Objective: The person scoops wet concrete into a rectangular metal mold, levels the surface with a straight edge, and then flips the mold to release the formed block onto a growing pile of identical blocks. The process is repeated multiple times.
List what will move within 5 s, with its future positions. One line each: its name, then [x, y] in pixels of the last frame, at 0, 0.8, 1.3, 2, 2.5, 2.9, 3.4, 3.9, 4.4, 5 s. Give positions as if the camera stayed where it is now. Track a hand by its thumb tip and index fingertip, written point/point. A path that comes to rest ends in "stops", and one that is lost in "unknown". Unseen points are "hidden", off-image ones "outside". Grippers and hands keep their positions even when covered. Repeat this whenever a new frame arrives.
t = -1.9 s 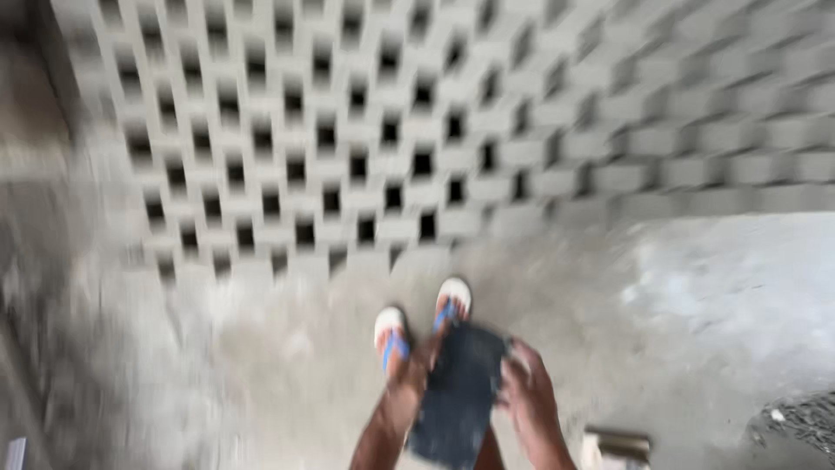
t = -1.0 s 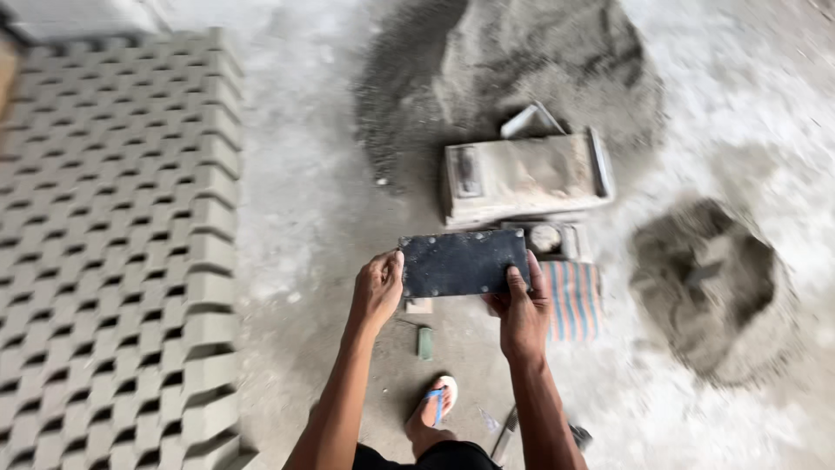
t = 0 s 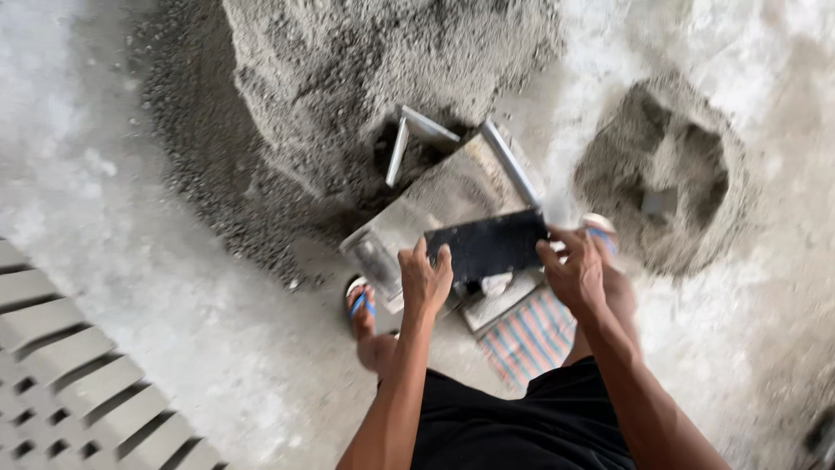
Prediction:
black rectangular base plate: [487, 245] [458, 222] stops
rectangular metal mold with handles: [500, 298] [500, 298] [500, 298] [484, 277] [475, 250] [454, 214] stops
metal scoop plate: [397, 153] [397, 153] [397, 153] [397, 153] [397, 153] [397, 153] [400, 146] [341, 76] [365, 168] [368, 152]
metal scoop plate: [431, 128] [431, 128] [431, 128] [431, 128] [431, 128] [431, 128] [421, 133] [373, 47] [422, 116] [423, 111]
left hand: [447, 256]/[427, 249] [454, 230]/[422, 231] [464, 244]/[465, 249] [438, 293]/[440, 299] [415, 280]/[426, 282] [393, 243]/[397, 244] [401, 159]/[396, 160] [347, 97]/[346, 97] [370, 178]/[365, 179] [382, 171]/[383, 174]
right hand: [540, 251]/[546, 233] [482, 207]/[481, 195] [494, 199]/[500, 211] [520, 242]/[522, 242] [527, 205]/[521, 212] [502, 172]/[498, 173] [431, 131]/[434, 129] [387, 61]/[394, 65] [435, 123]/[440, 128] [431, 130]/[433, 130]

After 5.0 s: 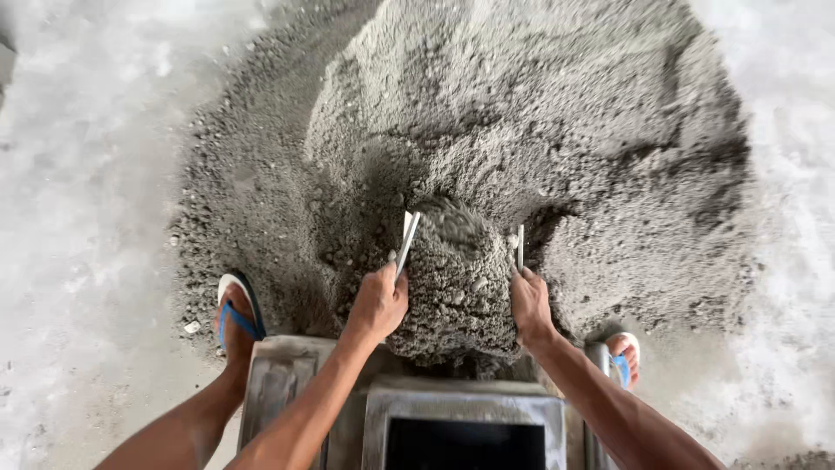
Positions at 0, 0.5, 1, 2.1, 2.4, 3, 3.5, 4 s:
metal scoop plate: [406, 245] [409, 381] [465, 415] [378, 258] [372, 271] [388, 410] outside outside
metal scoop plate: [519, 251] [599, 335] [523, 433] [475, 304] [465, 324] [448, 396] [530, 469] outside
left hand: [402, 286]/[401, 291] [401, 396]/[395, 357] [432, 406]/[425, 390] [373, 282]/[367, 266] [367, 292]/[362, 275] [388, 427]/[375, 387] outside/[396, 469] outside/[478, 461]
right hand: [513, 283]/[515, 284] [586, 379]/[562, 384] outside [484, 302]/[478, 301] [472, 329]/[479, 335] [490, 421]/[457, 403] outside outside

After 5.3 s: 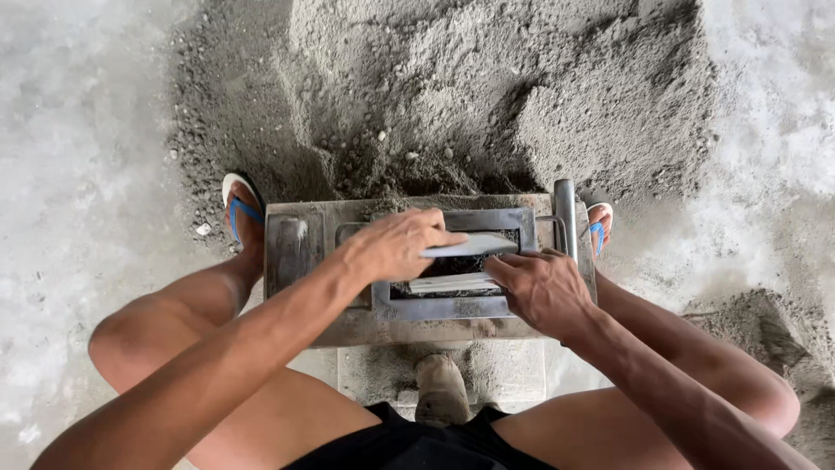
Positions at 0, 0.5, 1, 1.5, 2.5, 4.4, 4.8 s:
metal scoop plate: [463, 244] [333, 213] [438, 133] [431, 145] stops
metal scoop plate: [459, 282] [589, 231] [480, 135] [495, 142] stops
steel pipe: [566, 248] [566, 248] [566, 248] [566, 248] [566, 248] [588, 251] [585, 260]
light wooden tamping block: hidden hidden hidden [198, 433] [70, 304] [460, 263] [459, 272]
left hand: [428, 263]/[458, 248] [334, 231]/[324, 226] [426, 156]/[416, 148] [175, 297]/[176, 284] [147, 288]/[121, 241] [416, 310]/[418, 238] [415, 315]/[414, 249]
right hand: [514, 286]/[493, 286] [571, 250]/[577, 267] [494, 158]/[508, 150] [181, 237]/[191, 238] [292, 220]/[287, 214] [520, 304]/[527, 294] [585, 301]/[539, 286]

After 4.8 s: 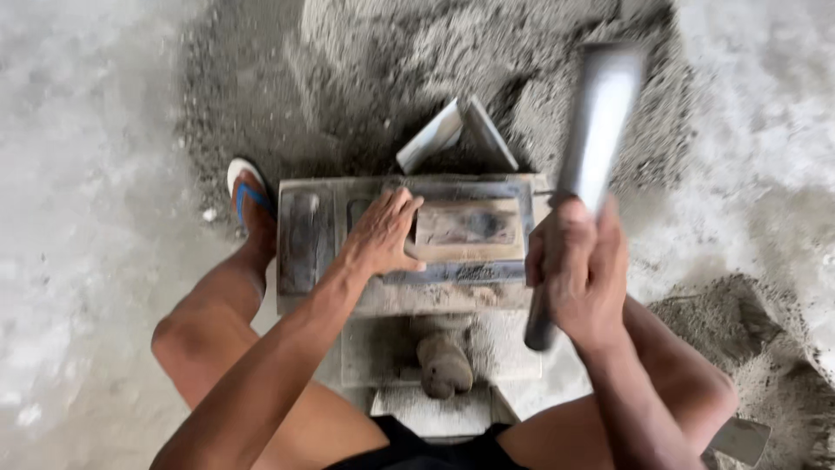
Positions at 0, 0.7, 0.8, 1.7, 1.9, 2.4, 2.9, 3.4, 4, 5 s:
steel pipe: [583, 193] [516, 300] [534, 251] [570, 251] stops
light wooden tamping block: [466, 230] [460, 227] [458, 224] [467, 220] [470, 211] [92, 308] [207, 430] [246, 398] [297, 356] [297, 356]
thin flat metal leveling sheet: [741, 440] [741, 440] [741, 440] [741, 440] [741, 440] [741, 440] [741, 440] [741, 440] [741, 440] [625, 443]
left hand: [424, 275]/[423, 213] [422, 273]/[419, 212] [418, 275]/[416, 212] [493, 253]/[477, 211] [490, 235]/[471, 198] [134, 327]/[99, 300] [210, 382]/[184, 372] [459, 218]/[455, 179] [540, 245]/[516, 202] outside/[800, 446]
right hand: [586, 208]/[545, 210] [508, 251]/[494, 291] [536, 255]/[508, 274] [581, 273]/[582, 274] [566, 236]/[555, 219] [110, 312]/[96, 296] [124, 389]/[86, 376] [510, 239]/[525, 215] [566, 168]/[585, 136] [602, 451]/[593, 455]

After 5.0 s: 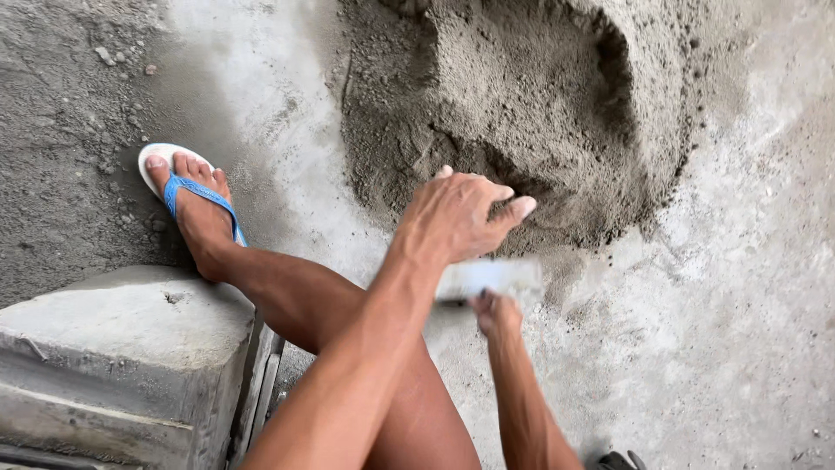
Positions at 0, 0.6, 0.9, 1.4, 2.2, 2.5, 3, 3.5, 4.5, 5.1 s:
thin flat metal leveling sheet: [488, 279] [548, 210] [247, 237] outside outside outside outside outside outside outside
left hand: [532, 207]/[507, 204] [407, 219]/[403, 180] outside outside outside outside outside outside outside outside
right hand: [491, 297]/[496, 299] [549, 240]/[563, 247] [251, 337]/[273, 339] outside outside outside outside outside outside outside

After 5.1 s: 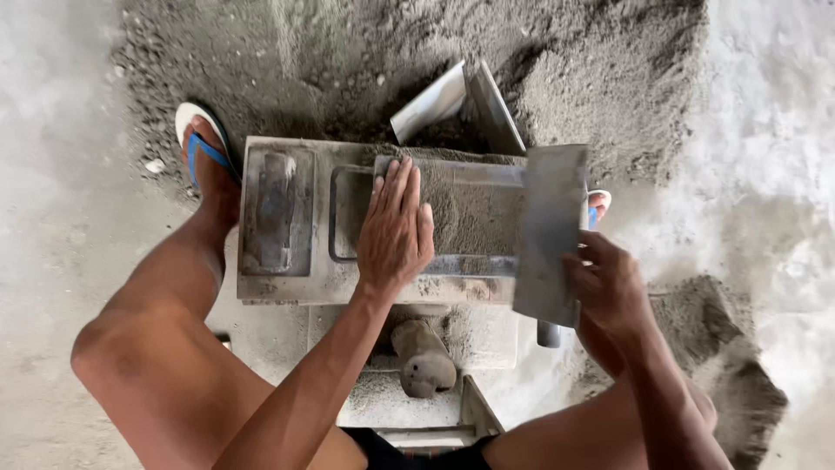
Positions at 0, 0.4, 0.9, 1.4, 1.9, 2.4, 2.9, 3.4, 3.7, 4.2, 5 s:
steel pipe: [549, 326] [549, 326] [549, 326] [549, 326] [549, 326] [549, 326] [575, 267] [569, 265] [574, 268] [652, 248] [544, 270]
thin flat metal leveling sheet: [551, 235] [385, 220] [805, 327] [688, 399] [711, 390] [711, 390] [711, 390] [711, 390] [711, 390] hidden hidden
dark press plate with raised grip: [277, 211] [277, 211] [277, 211] [277, 211] [277, 211] [279, 219] [421, 215] [470, 231] [468, 232] [472, 228] [451, 238]
left hand: [427, 218]/[420, 181] [355, 192]/[398, 166] [762, 248]/[745, 252] [772, 372]/[759, 362] [582, 231]/[595, 220] [311, 204]/[264, 216] [454, 242]/[430, 202] [512, 265]/[495, 226] [515, 264]/[502, 218] [523, 270]/[511, 208] [454, 283]/[440, 205]
right hand: [553, 266]/[560, 255] [399, 254]/[395, 243] [817, 370]/[822, 340] [680, 430]/[699, 411] [611, 265]/[608, 283] [450, 251]/[445, 233] [595, 271]/[571, 285] [592, 272]/[572, 275] [601, 273]/[584, 267] [632, 241]/[624, 218] [535, 226]/[508, 246]

